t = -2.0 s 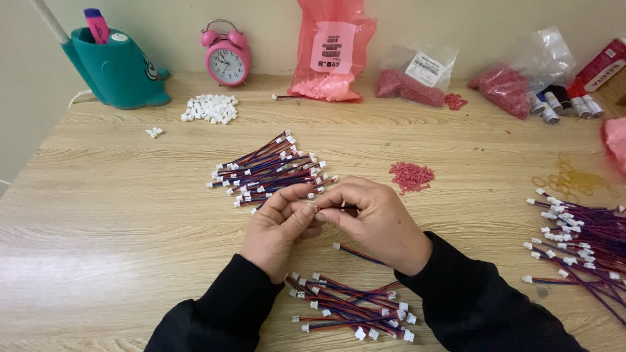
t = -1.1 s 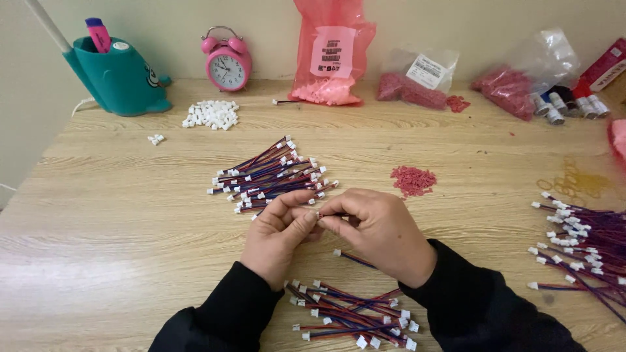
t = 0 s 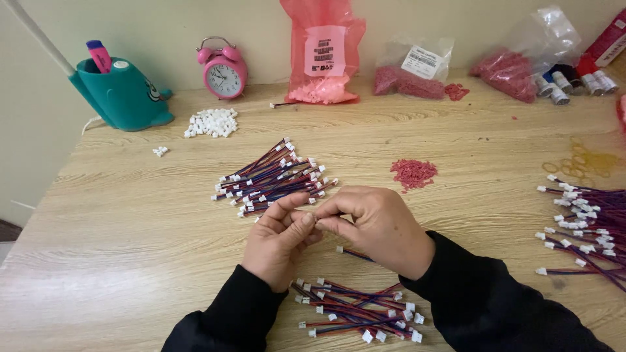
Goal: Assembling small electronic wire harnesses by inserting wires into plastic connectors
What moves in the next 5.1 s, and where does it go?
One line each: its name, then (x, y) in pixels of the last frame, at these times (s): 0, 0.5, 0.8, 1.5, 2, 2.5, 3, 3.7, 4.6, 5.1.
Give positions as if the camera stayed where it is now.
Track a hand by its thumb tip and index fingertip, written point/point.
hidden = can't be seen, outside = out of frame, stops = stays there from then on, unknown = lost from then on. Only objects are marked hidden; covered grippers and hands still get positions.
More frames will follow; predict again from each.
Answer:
red and blue wire harness with white connectors: (340, 217) (344, 217) (302, 194) hidden hidden hidden hidden hidden hidden hidden
red and blue wire harness with white connectors: (364, 257) (364, 257) (364, 257) (368, 235) (373, 224) (374, 222) (355, 209) (345, 204) (365, 207) (355, 206)
left hand: (309, 219)/(305, 198) (314, 220)/(313, 200) (286, 202)/(279, 188) (331, 231)/(333, 224) (335, 220)/(339, 220) (340, 226)/(344, 223) (336, 209)/(339, 198) (331, 204)/(328, 193) (337, 210)/(332, 196) (336, 209)/(331, 195)
right hand: (320, 222)/(315, 218) (326, 220)/(316, 222) (332, 236)/(331, 217) (387, 203)/(382, 200) (403, 193)/(403, 191) (405, 188)/(407, 189) (364, 184)/(360, 185) (345, 206)/(337, 200) (346, 210)/(339, 207) (344, 211)/(344, 204)

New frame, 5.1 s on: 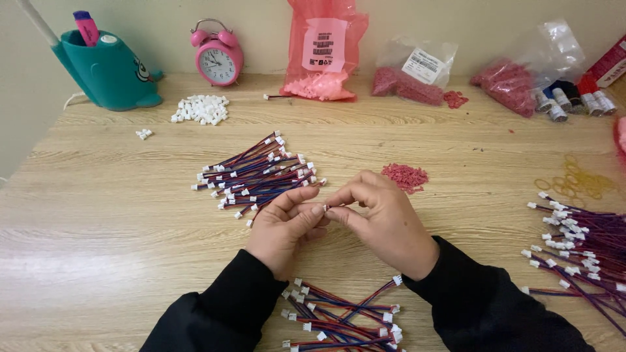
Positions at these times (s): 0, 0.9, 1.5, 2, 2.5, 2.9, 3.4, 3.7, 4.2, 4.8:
red and blue wire harness with white connectors: (337, 207) (356, 214) (260, 174) hidden hidden hidden hidden hidden hidden hidden
red and blue wire harness with white connectors: hidden (343, 303) (341, 303) (353, 236) (356, 232) (358, 232) (363, 243) (364, 242) (363, 241) (350, 220)
left hand: (320, 208)/(316, 194) (322, 209)/(318, 193) (253, 180)/(244, 160) (329, 229)/(335, 223) (325, 225)/(331, 224) (322, 225)/(333, 220) (329, 232)/(336, 227) (329, 232)/(336, 228) (328, 230)/(335, 227) (319, 213)/(320, 205)
right hand: (327, 211)/(327, 204) (331, 213)/(325, 207) (355, 311)/(364, 297) (378, 244)/(384, 246) (411, 188)/(397, 192) (402, 198)/(398, 198) (390, 223)/(398, 224) (405, 211)/(403, 213) (401, 212)/(408, 218) (348, 210)/(337, 196)

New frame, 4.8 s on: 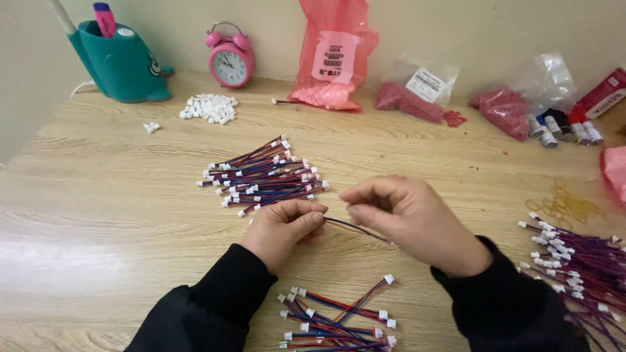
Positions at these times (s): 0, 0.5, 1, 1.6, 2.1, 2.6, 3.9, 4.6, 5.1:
red and blue wire harness with white connectors: (350, 226) (346, 209) (343, 207) (353, 214) (355, 215) (357, 212) (269, 178) hidden hidden
red and blue wire harness with white connectors: (363, 298) (363, 298) (363, 298) (363, 298) (363, 298) (363, 298) (356, 305) (367, 281) (390, 264)
small bunch of wire harnesses: (335, 323) (335, 323) (335, 323) (335, 323) (335, 323) (335, 323) (335, 323) (361, 310) (356, 294)
left hand: (320, 217)/(321, 210) (318, 208)/(316, 191) (321, 212)/(319, 192) (319, 211)/(316, 190) (323, 213)/(325, 195) (318, 212)/(320, 190) (240, 182)/(244, 176) (334, 302)/(339, 291) (319, 292)/(339, 286)
right hand: (351, 215)/(342, 201) (330, 210)/(320, 204) (325, 212)/(323, 199) (320, 215)/(319, 211) (335, 215)/(323, 216) (329, 217)/(322, 212) (361, 318)/(358, 292) (394, 277)/(395, 275) (408, 265)/(409, 269)

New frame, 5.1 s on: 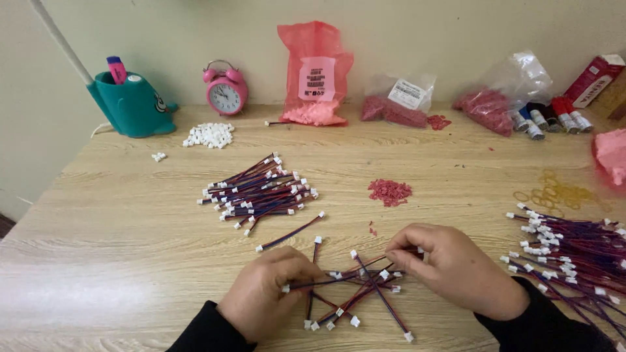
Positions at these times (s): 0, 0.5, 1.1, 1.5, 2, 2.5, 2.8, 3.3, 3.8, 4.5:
red and blue wire harness with white connectors: (377, 260) (384, 240) (392, 199) (356, 213) (373, 214) (256, 137) (246, 141) (236, 140) (260, 158) (339, 251)
red and blue wire harness with white connectors: (291, 234) (291, 234) (297, 227) (282, 225) (261, 222) (261, 222) (253, 231) (249, 213) (256, 208) (332, 206)
left hand: (306, 288)/(323, 280) (288, 269)/(320, 244) (286, 240)/(289, 233) (312, 216)/(315, 203) (336, 217)/(338, 212) (207, 159)/(218, 152) (200, 163)/(211, 155) (186, 163)/(203, 153) (219, 175)/(226, 164) (309, 270)/(320, 261)
right hand: (389, 257)/(392, 261) (403, 237)/(402, 242) (413, 201)/(415, 214) (376, 212)/(374, 215) (393, 219)/(390, 209) (275, 236)/(277, 222) (268, 229)/(279, 223) (269, 209)/(281, 208) (286, 209)/(297, 210) (344, 208)/(357, 211)

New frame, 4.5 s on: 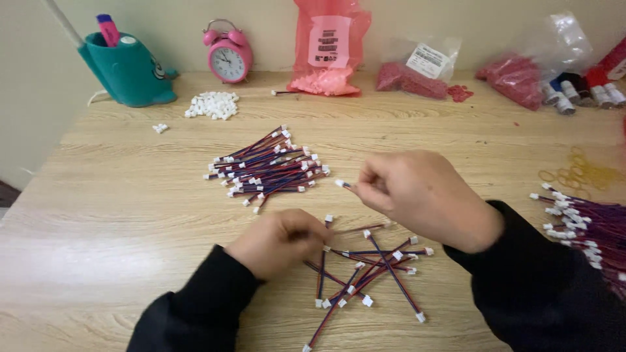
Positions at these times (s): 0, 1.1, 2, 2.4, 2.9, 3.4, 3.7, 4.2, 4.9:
red and blue wire harness with white connectors: (350, 230) hidden (345, 244) stops
red and blue wire harness with white connectors: (352, 188) (318, 163) (345, 169) (344, 168) (334, 170) (332, 171) (335, 171) (329, 176) (338, 172)
left hand: (320, 249)/(331, 240) (289, 173)/(290, 177) (314, 170)/(314, 169) (314, 171)/(313, 170) (314, 172)/(312, 171) (313, 174)/(313, 172) (314, 174)/(313, 172) stops
right hand: (360, 187)/(373, 190) (323, 262)/(321, 238) (382, 200)/(387, 199) (370, 192)/(370, 186) (346, 178)/(343, 177) (352, 180)/(347, 177) (351, 180)/(350, 180) (347, 190)/(341, 182) (338, 199)/(335, 184)

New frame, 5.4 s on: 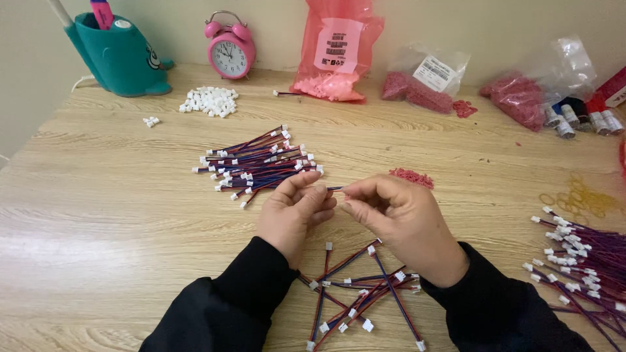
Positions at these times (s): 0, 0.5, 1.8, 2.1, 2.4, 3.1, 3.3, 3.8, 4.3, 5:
red and blue wire harness with white connectors: (336, 189) (346, 202) (371, 207) (371, 211) (325, 172) (305, 176) stops
red and blue wire harness with white connectors: (396, 295) (396, 295) (396, 295) (396, 295) (396, 295) (407, 279) (402, 273) (382, 204) (380, 182) (363, 183)
left hand: (322, 188)/(319, 176) (338, 198)/(335, 181) (341, 201)/(337, 175) (342, 202)/(344, 181) (291, 170)/(290, 157) (350, 227)/(356, 216) (365, 239)/(367, 227) (353, 219)/(355, 203) (351, 222)/(354, 212) (328, 197)/(325, 189)
right hand: (346, 206)/(345, 193) (348, 201)/(342, 199) (354, 208)/(346, 205) (350, 210)/(341, 208) (356, 214)/(351, 205) (375, 262)/(394, 263) (376, 250)/(383, 253) (376, 186)/(377, 156) (391, 167)/(399, 144) (387, 225)/(394, 224)

